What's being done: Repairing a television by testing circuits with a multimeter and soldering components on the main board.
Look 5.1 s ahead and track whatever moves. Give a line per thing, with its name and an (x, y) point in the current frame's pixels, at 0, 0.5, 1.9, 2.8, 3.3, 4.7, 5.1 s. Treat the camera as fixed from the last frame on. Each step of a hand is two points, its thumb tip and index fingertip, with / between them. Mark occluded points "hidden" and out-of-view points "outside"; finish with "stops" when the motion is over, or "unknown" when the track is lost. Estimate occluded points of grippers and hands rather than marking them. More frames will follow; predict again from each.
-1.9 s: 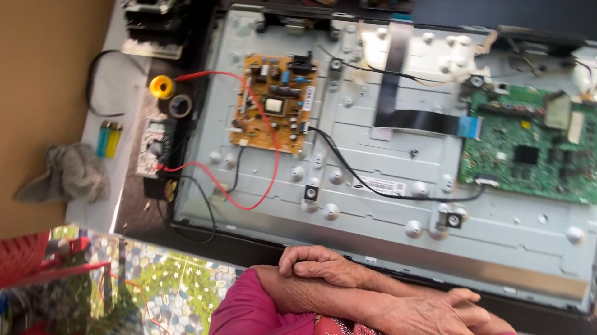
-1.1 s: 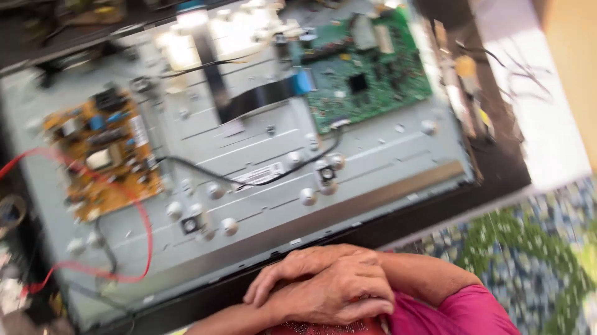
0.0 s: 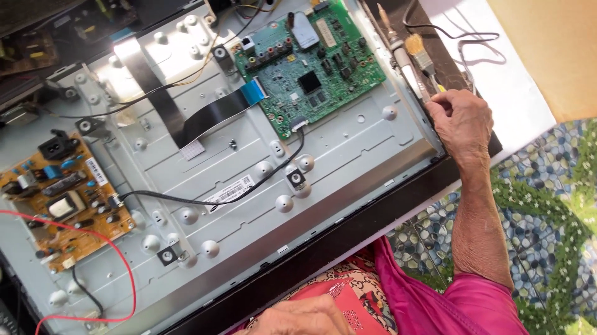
clear-handled tester screwdriver: (424, 90) (431, 85) (250, 51) (257, 43) (262, 22) (249, 36) (248, 28)
left hand: outside (329, 278)/(340, 277) (332, 266)/(331, 267) (331, 266)/(335, 266) (334, 259)/(336, 262) (335, 266)/(336, 264) (332, 264)/(334, 263)
right hand: (429, 103)/(432, 102) (450, 95)/(454, 91) (252, 23)/(254, 30) (267, 5)/(277, 16) (274, 4)/(279, 5) (233, 20)/(251, 15) (240, 10)/(253, 5)

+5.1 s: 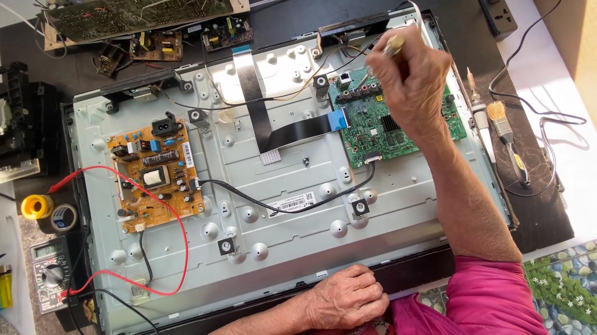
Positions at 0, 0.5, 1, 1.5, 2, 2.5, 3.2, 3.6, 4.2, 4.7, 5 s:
clear-handled tester screwdriver: (375, 65) (373, 67) (369, 67) (370, 67) (370, 68) (366, 73) (374, 66) (375, 60) (383, 65) (367, 75) (367, 65)
left hand: (384, 298)/(383, 299) (385, 297)/(385, 299) (388, 301)/(396, 295) (344, 121)/(349, 101) (333, 100)/(347, 90) (329, 107)/(344, 93) (338, 98)/(342, 94) (342, 99)/(343, 94) (348, 97)/(341, 93) stops
right hand: (374, 50)/(381, 48) (368, 50)/(375, 51) (358, 56)/(365, 54) (361, 52)/(369, 56) (363, 54)/(369, 57) (361, 62)/(366, 62) (375, 53)/(374, 56) (377, 46)/(379, 53) (391, 49)/(387, 55) (363, 68)/(364, 64) (373, 52)/(373, 53)

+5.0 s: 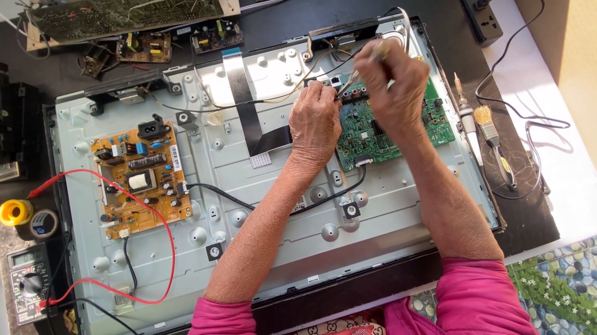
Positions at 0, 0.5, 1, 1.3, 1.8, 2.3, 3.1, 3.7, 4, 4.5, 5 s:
clear-handled tester screwdriver: (357, 72) (352, 72) (354, 76) (345, 78) (352, 63) (357, 73) (349, 77) (345, 73) (356, 74) (350, 79) (535, 107)
right hand: (363, 59)/(362, 60) (353, 56)/(354, 58) (337, 78)/(349, 74) (325, 76)/(348, 74) (334, 60)/(355, 60) (345, 69)/(363, 72) (336, 71)/(354, 75) (327, 72)/(350, 75) (348, 70)/(357, 74) (339, 72)/(353, 77) (522, 95)/(541, 89)

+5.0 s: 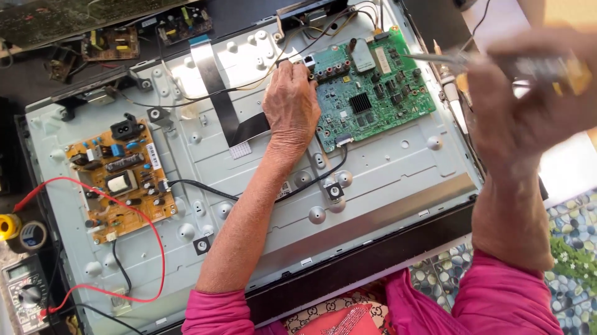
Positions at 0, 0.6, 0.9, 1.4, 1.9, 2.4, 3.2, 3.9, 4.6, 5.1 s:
clear-handled tester screwdriver: hidden (566, 166) (518, 150) (483, 131) (465, 120) (454, 155) stops
left hand: (314, 82)/(303, 78) (311, 91)/(302, 77) (352, 153)/(342, 127) (368, 268)/(364, 261) (355, 262)/(355, 258) (346, 263)/(350, 260) (343, 258)/(345, 254) (337, 262)/(342, 259) (336, 266)/(343, 265) (303, 274)/(308, 266)
right hand: (485, 54)/(504, 45) (544, 175)/(555, 173) (507, 152)/(511, 148) (488, 147)/(479, 136) (477, 138)/(473, 137) (489, 133)/(492, 127) (476, 117)/(492, 121) (476, 125)/(482, 119) (481, 123)/(484, 119) (385, 152)/(388, 145)

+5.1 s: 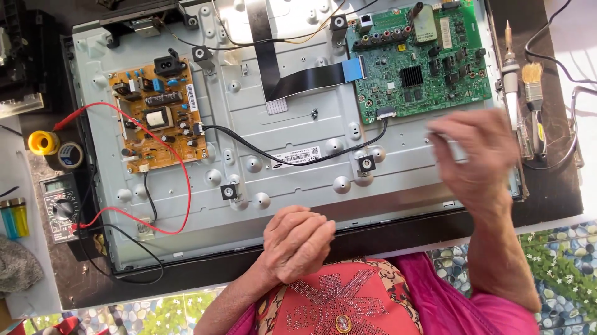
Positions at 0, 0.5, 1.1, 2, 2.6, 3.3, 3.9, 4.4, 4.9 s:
red multimeter probe with lead: (70, 117) (70, 117) (70, 117) (39, 106) (251, 218) (334, 222) (364, 165) (300, 162) (300, 162)
left hand: (326, 230)/(332, 223) (281, 231)/(282, 223) outside (37, 98)/(36, 111) (272, 247)/(270, 247) (324, 254)/(331, 248) (261, 225)/(268, 214) (274, 217)/(277, 209) (308, 210)/(317, 196)
right hand: (429, 129)/(435, 121) (396, 115)/(382, 117) (401, 128)/(401, 111) (459, 141)/(462, 139) (365, 225)/(347, 205) (333, 229)/(322, 212) (356, 165)/(350, 151) (342, 165)/(312, 154) outside

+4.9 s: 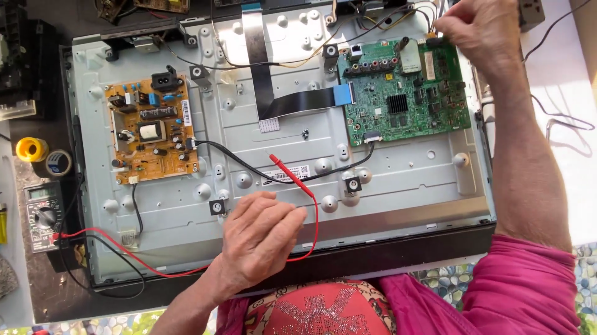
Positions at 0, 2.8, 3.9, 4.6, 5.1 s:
wire harness with yellowish connector: (434, 36) hidden (434, 10) (424, 7) outside
left hand: (293, 226)/(302, 213) (396, 23)/(398, 21) (417, 7)/(413, 3) outside outside
right hand: (441, 20)/(446, 21) outside outside outside outside

